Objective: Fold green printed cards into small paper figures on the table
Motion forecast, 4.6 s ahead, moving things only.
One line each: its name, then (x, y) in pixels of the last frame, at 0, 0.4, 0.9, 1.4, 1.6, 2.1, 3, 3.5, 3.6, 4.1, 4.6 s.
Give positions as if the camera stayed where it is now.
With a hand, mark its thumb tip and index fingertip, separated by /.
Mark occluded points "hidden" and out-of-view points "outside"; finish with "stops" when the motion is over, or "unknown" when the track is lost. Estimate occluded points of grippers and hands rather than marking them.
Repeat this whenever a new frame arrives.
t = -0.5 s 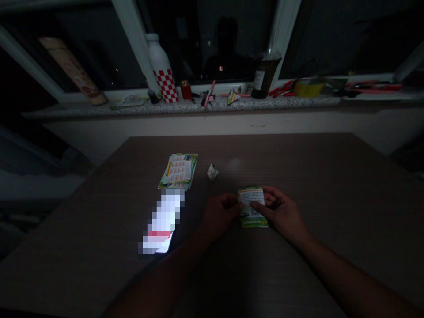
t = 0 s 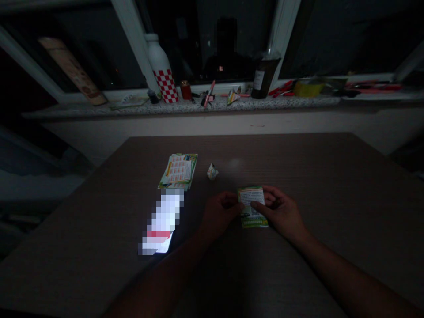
left hand: (244, 207)/(241, 201) (245, 207)/(240, 201) (245, 206)/(240, 200) (245, 207)/(240, 201) (245, 207)/(241, 202) (245, 207)/(241, 202) (244, 207)/(241, 202) (244, 207)/(235, 199) (245, 207)/(234, 200) (244, 206)/(232, 202) (237, 201)/(227, 199)

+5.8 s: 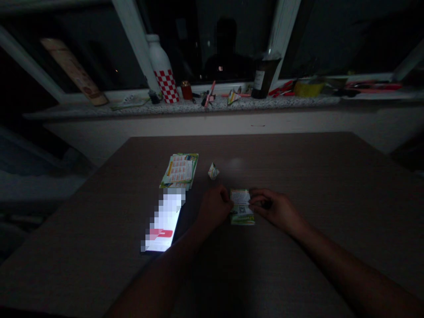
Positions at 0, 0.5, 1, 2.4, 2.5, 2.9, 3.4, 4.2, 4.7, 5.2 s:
green and white printed card: (242, 207) (243, 207) (244, 201) (249, 198) (249, 198) (252, 202) (254, 197) (254, 202) (254, 203) (249, 197)
left hand: (228, 202)/(227, 202) (230, 203)/(228, 202) (234, 198)/(228, 197) (247, 205)/(249, 204) (248, 205)/(249, 204) (243, 200)/(243, 199) (223, 188)/(223, 188) (252, 207)/(252, 209) (247, 207)/(248, 207) (236, 201)/(238, 202)
right hand: (251, 207)/(249, 195) (257, 218)/(251, 192) (257, 209)/(257, 182) (256, 209)/(255, 209) (256, 210)/(255, 211) (257, 210)/(256, 209) (266, 207)/(267, 208) (259, 206)/(259, 207) (262, 205)/(263, 207) (269, 201)/(271, 202)

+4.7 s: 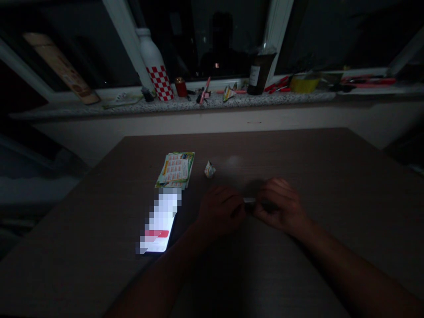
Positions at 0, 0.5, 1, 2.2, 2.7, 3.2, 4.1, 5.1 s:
green and white printed card: (249, 201) (244, 195) (241, 199) (241, 199) (241, 198) (240, 199) (242, 199) (242, 194)
left hand: (242, 205)/(244, 206) (232, 200)/(233, 200) (234, 212)/(234, 211) (233, 210)/(234, 207) (243, 208)/(234, 205) (229, 209)/(227, 205) (229, 209)/(234, 196) (234, 196)/(233, 193)
right hand: (258, 202)/(258, 204) (264, 198)/(267, 200) (257, 209)/(254, 208) (258, 203)/(257, 206) (254, 204)/(256, 206) (255, 203)/(257, 205) (259, 200)/(253, 193) (260, 193)/(258, 190)

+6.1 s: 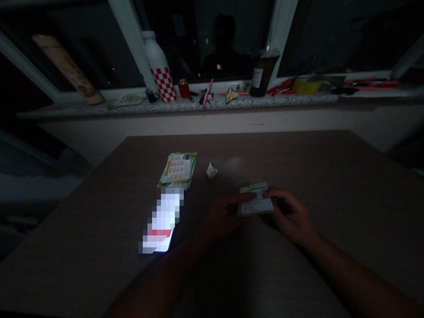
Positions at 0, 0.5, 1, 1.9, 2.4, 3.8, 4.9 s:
green and white printed card: (256, 200) (256, 191) (252, 208) (250, 209) (249, 207) (248, 204) (246, 200)
left hand: (251, 216)/(255, 196) (247, 204)/(253, 210) (251, 211)/(247, 194) (247, 206)/(247, 204) (245, 205)/(248, 203) (243, 199)/(244, 200) (237, 195)/(238, 195)
right hand: (268, 206)/(265, 198) (272, 198)/(270, 198) (260, 213)/(261, 213) (258, 207)/(256, 202) (258, 207)/(255, 205) (260, 205)/(256, 205) (256, 205)/(254, 204)

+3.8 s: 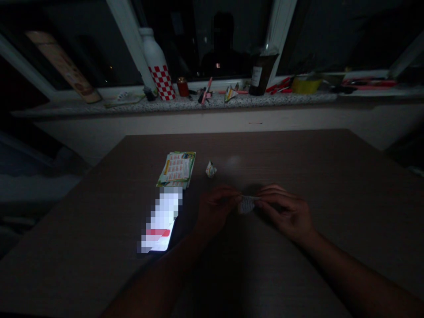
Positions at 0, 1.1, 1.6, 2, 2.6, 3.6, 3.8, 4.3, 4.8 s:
green and white printed card: (247, 203) (245, 199) (245, 196) (242, 192) (247, 191) hidden hidden hidden (256, 210)
left hand: (242, 198)/(242, 199) (236, 193)/(237, 193) (235, 191)/(235, 191) (233, 189)/(232, 187) (234, 191)/(233, 191) (251, 211)/(253, 212) stops
right hand: (259, 204)/(255, 204) (255, 203)/(252, 202) (255, 202)/(253, 203) (256, 200)/(253, 201) (263, 195)/(261, 198) (258, 213)/(256, 211) (258, 213)/(257, 213) (259, 213)/(258, 215) (261, 211)/(262, 214)

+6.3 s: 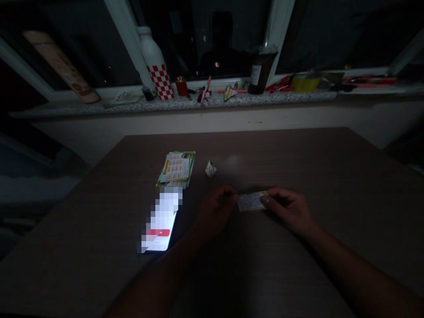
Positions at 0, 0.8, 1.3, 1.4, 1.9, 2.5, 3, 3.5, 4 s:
left hand: (236, 196)/(237, 200) (247, 208)/(244, 201) (236, 210)/(250, 190) (235, 214)/(252, 200) (239, 221)/(246, 217) (241, 216)/(246, 214) (239, 211)/(244, 211) (236, 220)/(241, 219) (238, 214)/(244, 214)
right hand: (261, 199)/(260, 202) (258, 202)/(250, 193) (258, 200)/(255, 185) (258, 201)/(255, 183) (255, 207)/(249, 196) (253, 211)/(246, 200) (255, 212)/(249, 200) (254, 213)/(246, 205) (253, 210)/(245, 200)

